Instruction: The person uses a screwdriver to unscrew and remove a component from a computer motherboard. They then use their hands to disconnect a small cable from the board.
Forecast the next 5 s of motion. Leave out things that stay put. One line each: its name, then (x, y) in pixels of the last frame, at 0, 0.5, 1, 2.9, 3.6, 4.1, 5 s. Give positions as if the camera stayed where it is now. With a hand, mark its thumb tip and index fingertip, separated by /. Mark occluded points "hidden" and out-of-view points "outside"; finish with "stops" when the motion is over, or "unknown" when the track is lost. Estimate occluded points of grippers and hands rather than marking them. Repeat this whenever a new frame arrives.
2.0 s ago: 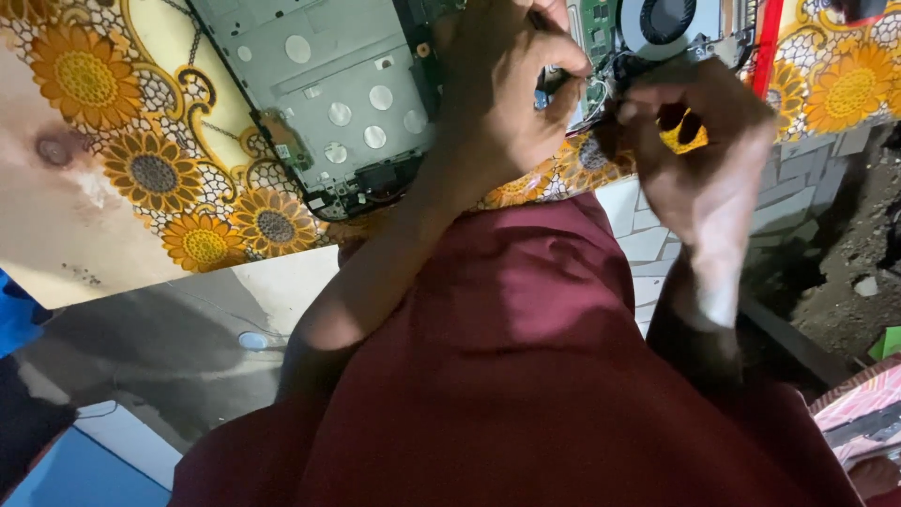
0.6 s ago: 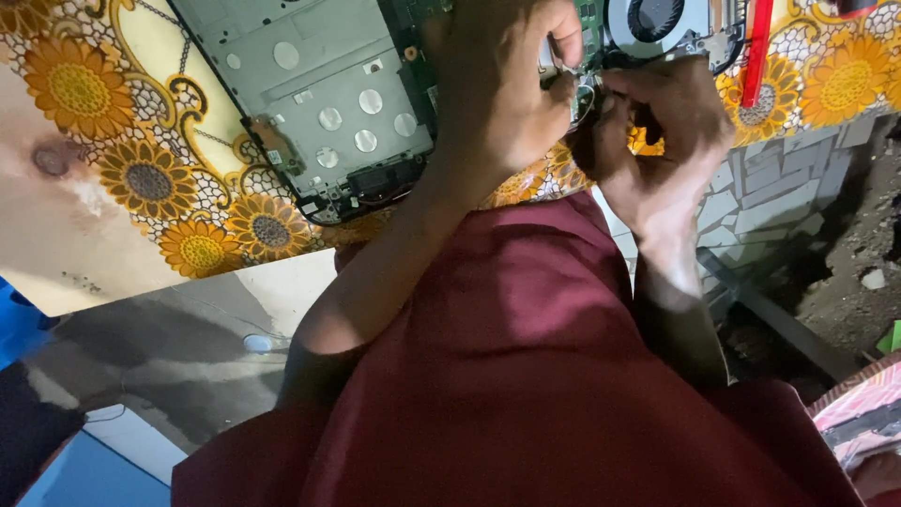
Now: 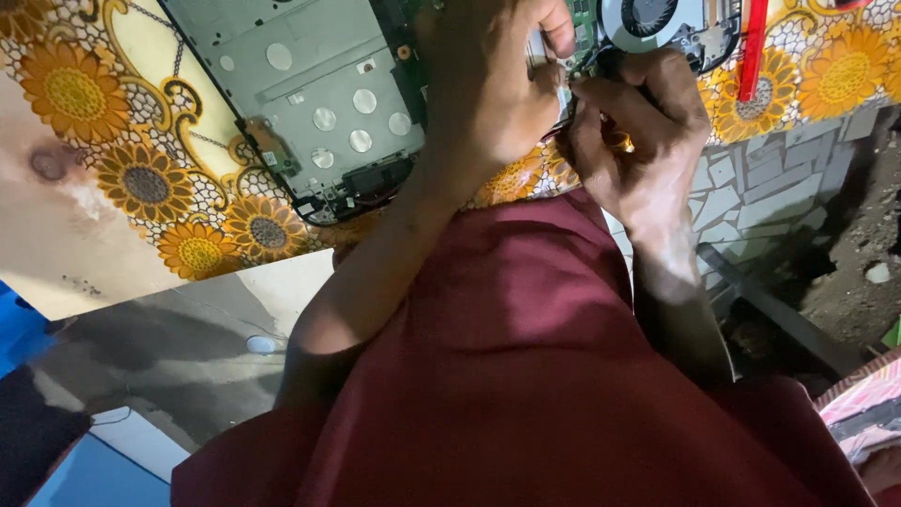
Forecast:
left hand: (543, 66)/(555, 47) (555, 58)/(557, 49) (556, 65)/(553, 50) (512, 63)/(541, 40) (528, 55)/(540, 47) (527, 63)/(543, 52) (559, 55)/(560, 49)
right hand: (588, 100)/(577, 91) (593, 95)/(592, 82) (590, 97)/(586, 81) (649, 56)/(635, 33) (601, 67)/(605, 57) (620, 47)/(605, 50) (622, 45)/(589, 53)

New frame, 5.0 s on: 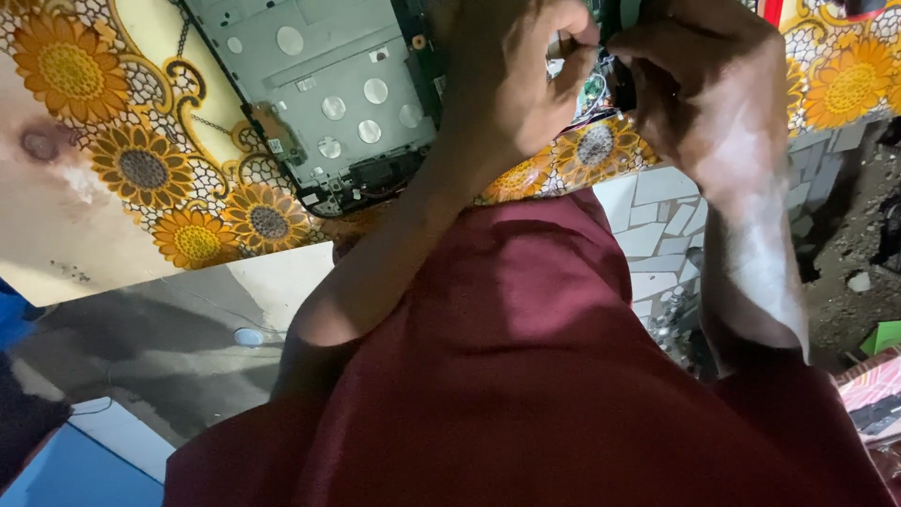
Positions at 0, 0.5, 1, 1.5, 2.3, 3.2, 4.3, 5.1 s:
thin white antenna cable: (598, 82) (606, 87) (604, 79) (607, 89) (619, 85) (615, 87) (624, 96) (628, 97)
left hand: (581, 51)/(584, 44) (594, 57)/(589, 43) (592, 45)/(594, 46) (585, 80)/(589, 67) (602, 75)/(576, 71) (595, 73)/(575, 64) (582, 102)/(633, 59) (591, 100)/(625, 65)
right hand: (646, 43)/(613, 50) (630, 34)/(606, 56) (677, 51)/(658, 47) (649, 85)/(643, 72) (643, 80)/(647, 60) (655, 75)/(630, 62) (669, 89)/(665, 71) (666, 88)/(656, 71)

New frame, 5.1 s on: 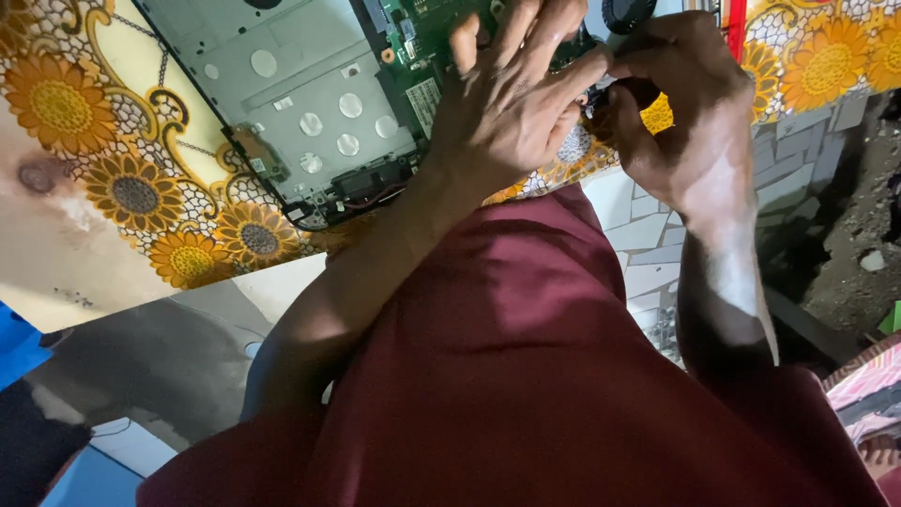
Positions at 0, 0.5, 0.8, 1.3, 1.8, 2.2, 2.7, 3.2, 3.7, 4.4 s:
thin white antenna cable: (591, 96) (597, 95) (600, 94) (605, 96) (572, 91) (558, 87) (553, 93) (549, 92) (546, 95) (556, 101)
left hand: (560, 99)/(589, 64) (552, 95)/(585, 71) (545, 100)/(588, 80) (550, 93)/(585, 79) (490, 92)/(552, 54) (511, 89)/(539, 78) (515, 104)/(540, 90) (514, 96)/(520, 90) (525, 91)/(522, 94) (533, 108)/(525, 106)
right hand: (627, 84)/(616, 68) (631, 79)/(628, 58) (637, 72)/(628, 64) (641, 77)/(627, 76) (634, 92)/(629, 84) (575, 87)/(575, 75) (569, 92)/(568, 89) (576, 84)/(575, 88) (565, 76)/(573, 78) (602, 88)/(593, 85)

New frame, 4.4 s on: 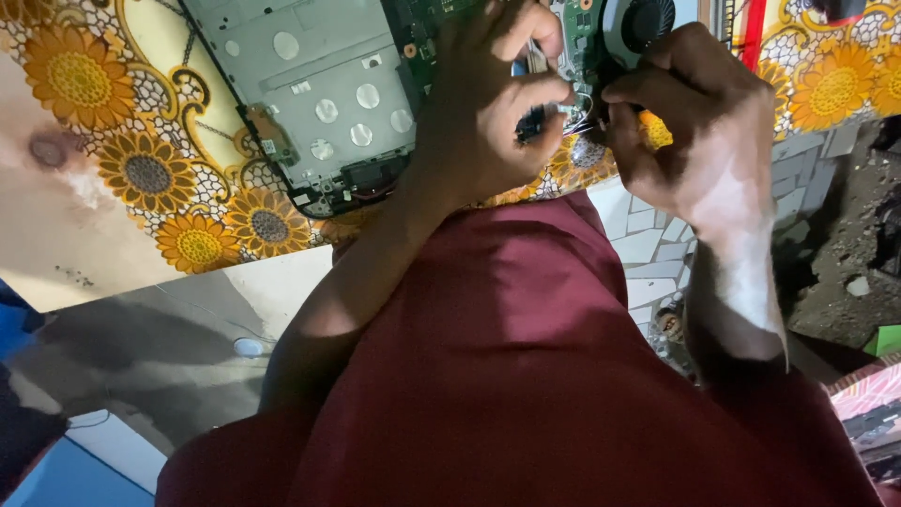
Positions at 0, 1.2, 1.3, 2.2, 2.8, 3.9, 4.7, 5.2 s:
left hand: (558, 108)/(550, 106) (555, 141)/(529, 151) (554, 140)/(528, 152) (563, 144)/(532, 157) (578, 87)/(570, 87) (573, 83)/(558, 79) (551, 92)/(566, 44) (553, 89)/(567, 44)
right hand: (625, 93)/(616, 90) (583, 98)/(596, 100) (588, 97)/(595, 102) (589, 93)/(581, 82) (590, 95)/(584, 96) (586, 91)/(592, 84) (594, 102)/(591, 97) (589, 106)/(590, 106)

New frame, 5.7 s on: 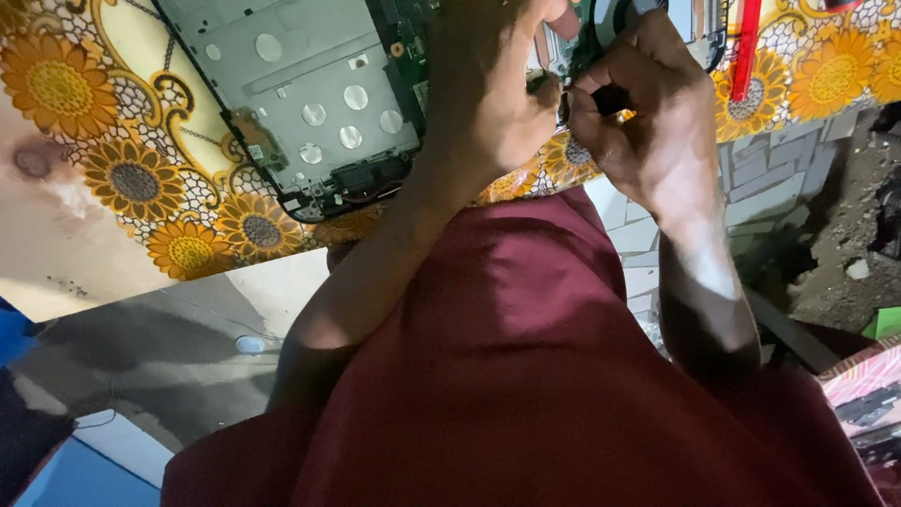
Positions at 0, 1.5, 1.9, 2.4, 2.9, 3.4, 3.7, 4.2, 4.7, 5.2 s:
thin white antenna cable: (566, 93) (586, 102) (588, 104) (586, 108) (584, 109) (579, 104) (575, 104) stops
left hand: (539, 88)/(556, 39) (539, 132)/(553, 118) (536, 143)/(555, 121) (533, 152)/(565, 102) (534, 158)/(562, 109) (527, 151)/(550, 119) (520, 145)/(546, 121) (520, 150)/(540, 120) (520, 148)/(536, 125) (523, 138)/(532, 133)
right hand: (584, 100)/(585, 99) (604, 117)/(597, 115) (607, 122)/(597, 117) (604, 118)/(592, 115) (602, 116)/(595, 118) (587, 106)/(598, 114) (582, 107)/(597, 107) (581, 106)/(592, 109) (580, 106)/(592, 106) (574, 108)/(589, 109)

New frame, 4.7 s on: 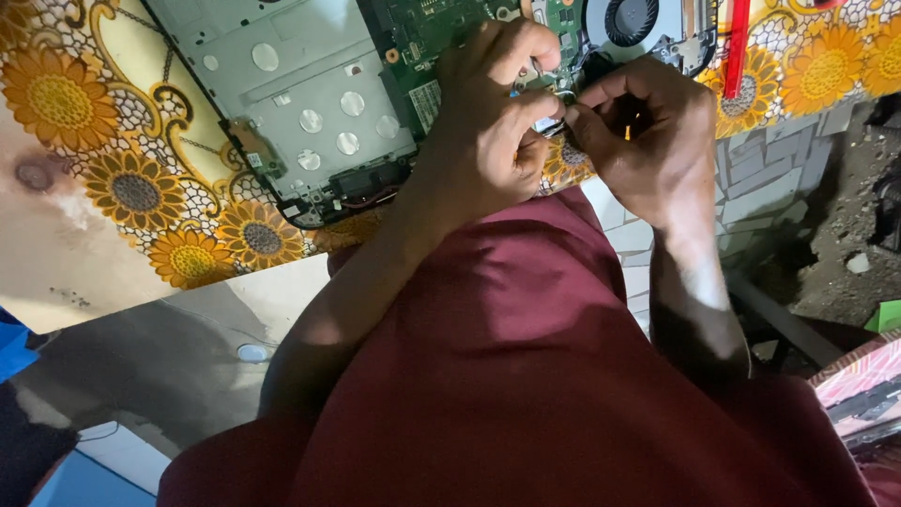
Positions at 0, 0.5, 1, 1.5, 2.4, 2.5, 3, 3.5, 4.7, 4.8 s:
left hand: (516, 149)/(530, 125) (518, 138)/(527, 133) (507, 131)/(534, 114) (541, 124)/(555, 113) (525, 116)/(531, 124) (519, 114)/(539, 116) (512, 120)/(535, 114) (518, 120)/(547, 108) (513, 123)/(538, 111) (512, 123)/(536, 112)
right hand: (573, 106)/(586, 106) (567, 108)/(582, 108) (570, 104)/(574, 108) (579, 101)/(572, 108) (579, 82)/(573, 88) (569, 85)/(567, 93) (569, 91)/(568, 101) (557, 98)/(563, 105) (560, 108)/(562, 102) (559, 107)/(560, 104)

